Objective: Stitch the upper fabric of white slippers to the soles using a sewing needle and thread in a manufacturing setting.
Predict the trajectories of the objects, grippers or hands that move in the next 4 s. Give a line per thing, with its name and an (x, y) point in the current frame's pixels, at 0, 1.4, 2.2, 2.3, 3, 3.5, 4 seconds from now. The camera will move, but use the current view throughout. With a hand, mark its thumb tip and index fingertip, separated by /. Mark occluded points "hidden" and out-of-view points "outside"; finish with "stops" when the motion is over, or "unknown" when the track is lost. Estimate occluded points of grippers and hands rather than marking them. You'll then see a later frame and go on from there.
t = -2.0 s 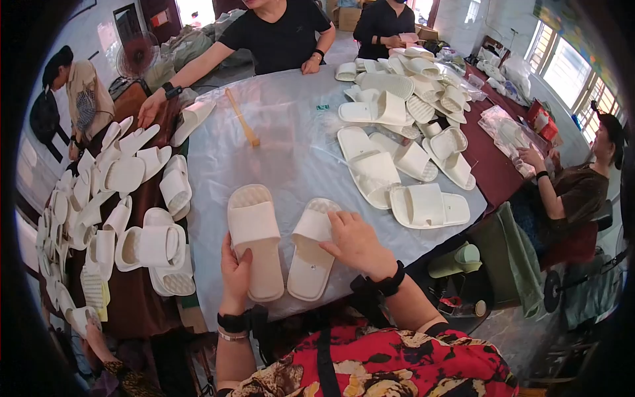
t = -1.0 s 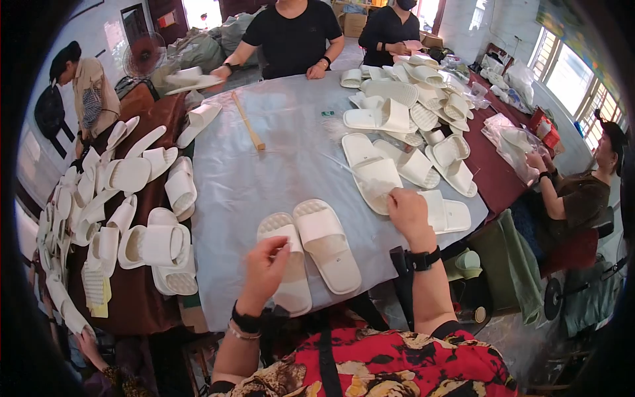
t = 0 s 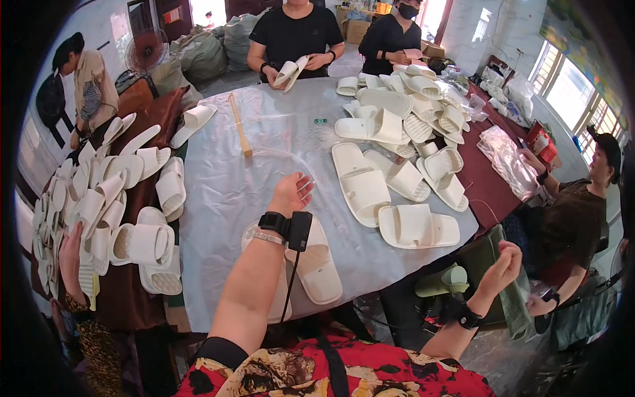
white slipper: (278, 283) (278, 283) (270, 270) (272, 270) (269, 269) (269, 269) (277, 272)
thin clear thread: (488, 216) (317, 270) (334, 276) (336, 277) (285, 278) (295, 267) (292, 270)
left hand: (296, 172)/(301, 173) (334, 274)/(344, 276) (262, 255)/(260, 240) (266, 257)/(264, 245) (272, 283)/(272, 280) (269, 270)/(269, 265) (256, 244)/(252, 229)
right hand: (512, 250)/(504, 250) (314, 269)/(310, 264) (336, 280)/(340, 281) (340, 280)/(343, 282) (335, 279)/(335, 263) (317, 288)/(322, 287) (297, 279)/(304, 281)

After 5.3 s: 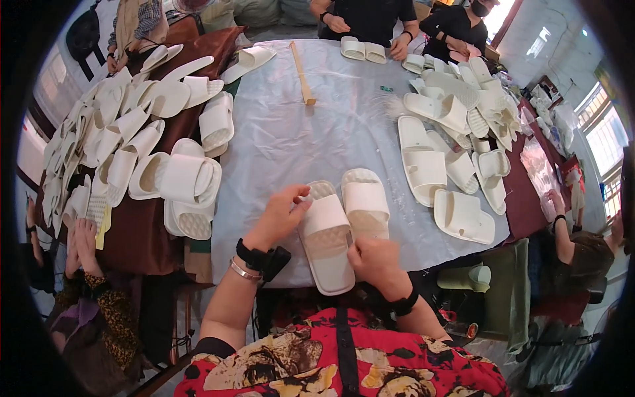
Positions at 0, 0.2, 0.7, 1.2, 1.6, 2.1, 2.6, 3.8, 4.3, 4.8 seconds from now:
white slipper: (325, 236) (329, 238) (326, 241) (336, 239) (357, 244) stops
thin clear thread: (347, 238) (328, 230) (319, 220) (339, 201) (352, 220) (349, 220) (353, 211) (362, 208) (357, 197) (354, 194)
left hand: (308, 204)/(307, 191) (316, 210)/(313, 197) (310, 205)/(311, 198) (342, 170)/(341, 167) (361, 190)/(359, 189) (360, 191)/(357, 189) (358, 187)/(354, 187) (355, 183)/(351, 181) (353, 183)/(349, 182) (347, 179)/(343, 178)
right hand: (350, 246)/(358, 248) (334, 243)/(342, 244) (326, 239)/(331, 241) (326, 242)/(330, 238) (343, 271)/(339, 259) (336, 269)/(335, 261) (357, 244)/(360, 235) (372, 242)/(376, 246) (363, 219)/(368, 225) (365, 213)/(368, 218)

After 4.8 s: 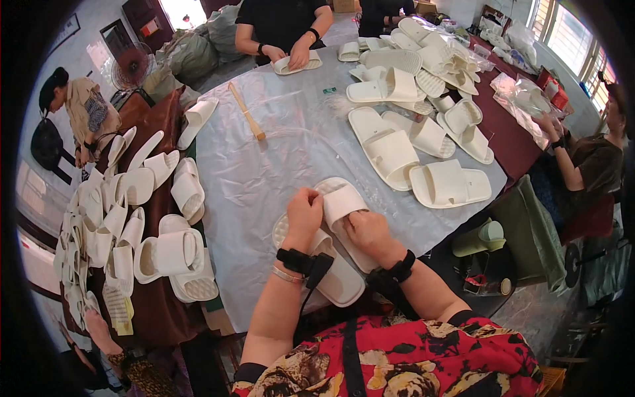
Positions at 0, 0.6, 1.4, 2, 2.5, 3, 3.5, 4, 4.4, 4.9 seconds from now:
thin clear thread: (330, 206) (332, 206) (330, 207) (325, 209) (325, 209) (328, 213) (329, 215) (331, 218) stops
left hand: (319, 195)/(316, 195) (324, 195)/(322, 197) (323, 197)/(323, 200) (315, 198)/(314, 198) (315, 202)/(312, 202) (326, 215)/(324, 213) (321, 213)/(318, 210) (328, 220)/(324, 216) (330, 222)/(326, 219) (333, 223)/(330, 220)
right hand: (346, 221)/(352, 225) (345, 223)/(350, 226) (346, 224)/(352, 227) (347, 224)/(352, 226) (352, 226)/(357, 225) (336, 221)/(333, 211) (339, 221)/(340, 217) stops

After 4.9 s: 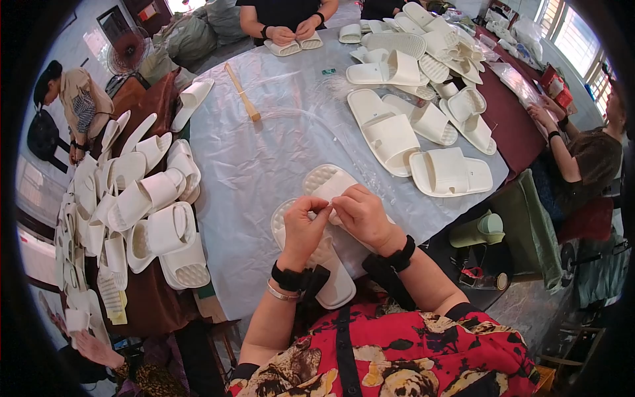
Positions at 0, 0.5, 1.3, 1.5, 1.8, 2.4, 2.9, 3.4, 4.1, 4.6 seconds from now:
white slipper: (321, 258) (321, 258) (321, 258) (321, 258) (321, 258) (315, 257) (309, 253) (324, 240) (479, 118) hidden
white slipper: (342, 201) (342, 201) (342, 201) (342, 201) (342, 201) (345, 203) (344, 200) (342, 186) (494, 114) hidden
left hand: (328, 208)/(325, 204) (329, 207)/(326, 205) (326, 208)/(319, 199) (325, 208)/(318, 199) (325, 207)/(318, 199) (302, 202)/(294, 191) (271, 228)/(267, 222) (265, 229)/(263, 224) (263, 233)/(261, 229) (269, 222)/(265, 216)
right hand: (338, 209)/(336, 202) (339, 211)/(335, 203) (339, 208)/(335, 200) (338, 209)/(334, 201) (337, 212)/(334, 206) (343, 243)/(343, 221) (328, 238)/(335, 216) (337, 217)/(340, 210) (503, 127)/(503, 127) (409, 181)/(409, 176)

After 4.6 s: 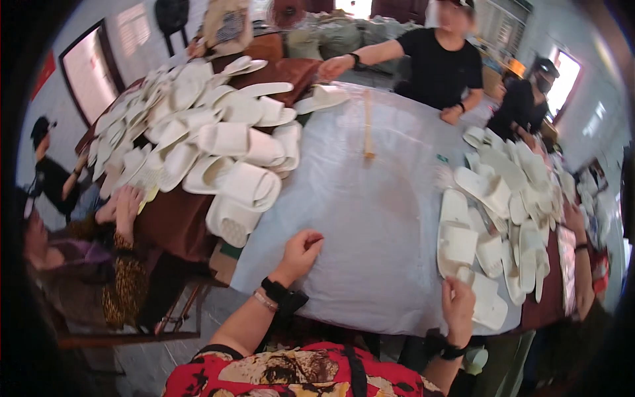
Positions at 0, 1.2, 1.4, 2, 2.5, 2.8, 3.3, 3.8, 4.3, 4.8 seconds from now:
white slipper: hidden (223, 272) (193, 277) (144, 317) (182, 339) (238, 308) (346, 328) (356, 298) (368, 293) (378, 308)
white slipper: hidden (232, 210) (235, 188) (241, 203) (250, 226) (260, 247) (432, 306) (399, 284) (423, 283) (427, 292)
left hand: (320, 243)/(320, 236) (298, 281)/(297, 255) (282, 278)/(278, 246) (224, 283)/(216, 245) (266, 310)/(262, 270) (289, 318)/(310, 292) (331, 313)/(342, 303) (336, 251)/(340, 241) (353, 237)/(347, 224) (371, 294)/(372, 256)
right hand: (446, 284)/(449, 281) (302, 222)/(308, 187) (309, 209)/(315, 177) (236, 219)/(227, 189) (241, 235)/(233, 197) (352, 265)/(378, 226) (438, 321)/(463, 307) (386, 287)/(401, 270) (395, 289)/(409, 276) (394, 292)/(405, 278)

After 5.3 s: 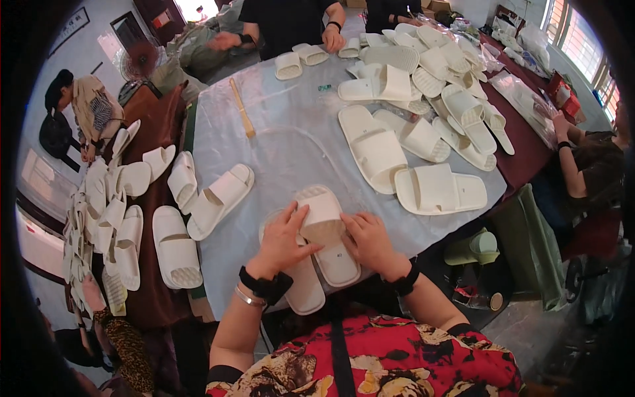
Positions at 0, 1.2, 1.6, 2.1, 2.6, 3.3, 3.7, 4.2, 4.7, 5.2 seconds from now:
white slipper: (294, 268) (276, 270) (276, 270) (276, 270) (276, 270) (276, 270) (276, 270) (286, 266) stops
thin clear thread: hidden hidden (340, 196) (336, 201) (321, 270) (312, 252) (314, 255) (311, 256) (308, 254) (296, 250)
left hand: (319, 248)/(305, 206) (324, 235)/(314, 205) (339, 200)/(337, 190) (338, 206)/(333, 208) (293, 301)/(290, 320) (307, 248)/(313, 273) (287, 245)/(301, 266) (267, 231)/(268, 224) (269, 235)/(262, 221) (259, 235)/(261, 231)
right hand: (346, 235)/(344, 215) (355, 182)/(361, 183) (347, 201)/(352, 201) (345, 206)/(335, 183) (346, 201)/(342, 190) (323, 268)/(321, 257) (335, 269)/(340, 267) (350, 280)/(358, 282) (316, 266)/(324, 266) (307, 256)/(310, 256)

